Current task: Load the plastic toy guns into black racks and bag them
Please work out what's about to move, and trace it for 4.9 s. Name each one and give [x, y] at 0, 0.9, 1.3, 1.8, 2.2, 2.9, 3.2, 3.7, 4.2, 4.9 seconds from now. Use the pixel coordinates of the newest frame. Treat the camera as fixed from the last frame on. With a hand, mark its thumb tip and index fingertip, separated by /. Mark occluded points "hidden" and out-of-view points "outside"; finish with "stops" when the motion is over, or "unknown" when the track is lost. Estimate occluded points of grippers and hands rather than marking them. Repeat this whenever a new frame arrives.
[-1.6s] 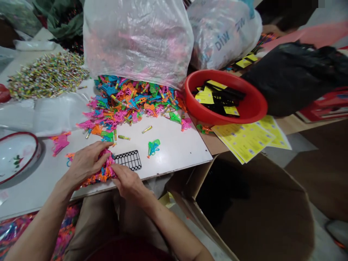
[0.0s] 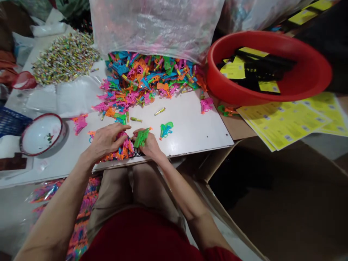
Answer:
green toy gun: [141, 137] [128, 141] [129, 141] [129, 140] [129, 139] [127, 142] stops
orange and pink toy gun: [164, 90] [164, 90] [164, 90] [164, 90] [164, 90] [164, 90] [164, 90] [164, 90] [167, 96] [190, 121]
gold candy tube: [159, 112] [159, 112] [159, 112] [159, 112] [159, 112] [159, 112] [159, 112] [159, 112] [159, 112] [170, 107]
left hand: [126, 137]/[129, 130] [128, 133]/[129, 127] [127, 131]/[127, 126] [126, 132]/[127, 128] [126, 132]/[128, 128] [126, 130]/[125, 127] [126, 131]/[125, 128] [124, 132]/[124, 128] [137, 119]/[135, 111] [172, 110]/[170, 111]
right hand: [135, 141]/[132, 139] [128, 159]/[128, 146] [129, 162]/[122, 156] [130, 160]/[125, 152] [130, 160]/[123, 151] [167, 93]/[166, 86] [180, 105]/[177, 101] [177, 104]/[177, 97] [166, 102]/[168, 94] [189, 124]/[190, 116]

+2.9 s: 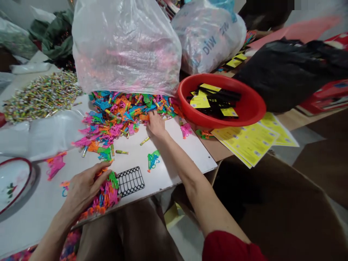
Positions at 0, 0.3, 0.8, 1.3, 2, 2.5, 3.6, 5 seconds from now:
orange and pink toy gun: [144, 118] [144, 118] [144, 118] [151, 127] [175, 152] [218, 165] [196, 201] [141, 183]
gold candy tube: [145, 141] [145, 141] [145, 141] [145, 141] [153, 137] [170, 146] [159, 170] [131, 189]
left hand: [110, 169]/[110, 163] [109, 170]/[109, 164] [107, 172]/[108, 165] [121, 157]/[120, 146] [156, 142]/[155, 141] [192, 155]/[177, 153] [170, 179]/[169, 166] [114, 174]/[113, 159]
right hand: [150, 121]/[149, 115] [164, 133]/[160, 128] [161, 132]/[160, 125] [150, 130]/[151, 122] [175, 151]/[174, 143] [203, 154]/[199, 139] [179, 180]/[175, 173] [126, 195]/[127, 199]

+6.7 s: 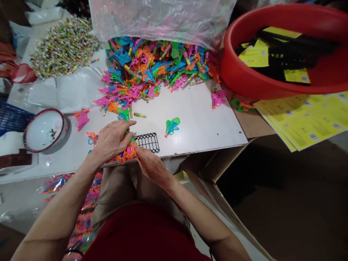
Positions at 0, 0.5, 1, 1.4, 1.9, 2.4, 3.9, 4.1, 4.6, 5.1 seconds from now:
green and blue toy gun: hidden hidden [188, 102] [180, 102] [139, 138] [131, 136] [131, 136] [131, 136] [131, 136] hidden
green and blue toy gun: hidden hidden hidden hidden hidden hidden [182, 108] [180, 106] [159, 139] [134, 142]
left hand: [133, 132]/[136, 122] [135, 132]/[137, 125] [133, 132]/[135, 124] [131, 133]/[135, 127] [138, 135]/[135, 120] [136, 134]/[134, 122] [130, 130]/[129, 121] stops
right hand: [141, 158]/[132, 148] [165, 126]/[160, 118] [195, 115]/[190, 113] [181, 113]/[180, 113] [142, 139]/[135, 136] [189, 106]/[186, 101] [189, 119]/[187, 116] [189, 114]/[191, 114] [143, 151]/[141, 148] [144, 152]/[138, 151]

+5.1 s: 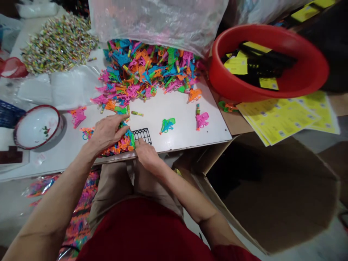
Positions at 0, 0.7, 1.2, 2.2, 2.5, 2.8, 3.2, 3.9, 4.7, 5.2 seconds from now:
pink toy gun: [202, 120] [202, 120] [194, 117] [180, 111] [134, 133] [125, 129] [124, 135] [113, 134] stops
orange toy gun: [111, 106] [111, 106] [111, 106] [111, 106] [111, 106] [111, 106] [111, 106] [111, 106] [130, 112] [135, 113]
left hand: [129, 126]/[128, 116] [131, 127]/[130, 119] [137, 127]/[135, 114] [126, 123]/[127, 118] [131, 125]/[128, 112] [128, 125]/[127, 115] [126, 128]/[126, 121] [111, 123]/[111, 113] [112, 124]/[115, 119] [114, 125]/[116, 124]
right hand: [140, 149]/[135, 148] [168, 132]/[160, 127] [204, 117]/[192, 112] [173, 120]/[171, 115] [134, 135]/[128, 132] [130, 133]/[126, 132] [129, 134]/[127, 134] [136, 112]/[133, 111] [135, 126]/[135, 125] [106, 96]/[104, 96]

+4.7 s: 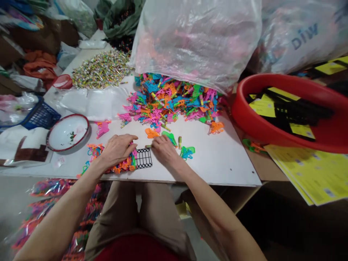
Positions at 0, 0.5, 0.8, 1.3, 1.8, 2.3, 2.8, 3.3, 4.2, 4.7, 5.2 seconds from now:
orange toy gun: [152, 133] [159, 138] stops
pink toy gun: [126, 117] [123, 115] [123, 113] [155, 145] [145, 161] [135, 156] [134, 156] [138, 160] [138, 160] hidden hidden
pink and blue toy gun: hidden hidden hidden hidden hidden hidden hidden hidden [155, 151] [140, 159] [140, 162]
left hand: [136, 143]/[137, 137] [137, 144]/[137, 143] [136, 144]/[137, 141] [135, 143]/[136, 140] [135, 143]/[136, 140] [136, 143]/[137, 139] [136, 143]/[137, 139] [138, 146]/[139, 144] [144, 142]/[145, 136] [147, 148]/[146, 138] [147, 149]/[144, 142]
right hand: [153, 147]/[153, 145] [132, 114]/[129, 113] [135, 112]/[133, 111] [165, 147]/[164, 145] [141, 167]/[139, 164] [142, 168]/[138, 163] [137, 170]/[132, 158] [165, 138]/[163, 133] [152, 152]/[149, 148] [143, 154]/[140, 154] unknown

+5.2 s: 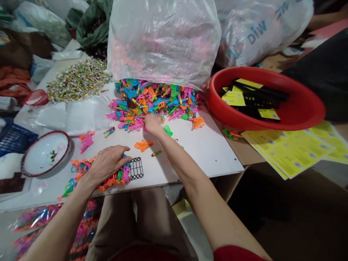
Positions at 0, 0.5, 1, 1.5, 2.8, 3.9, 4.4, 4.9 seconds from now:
pink toy gun: hidden [140, 155] [147, 148] [139, 163] [129, 170] [128, 173] stops

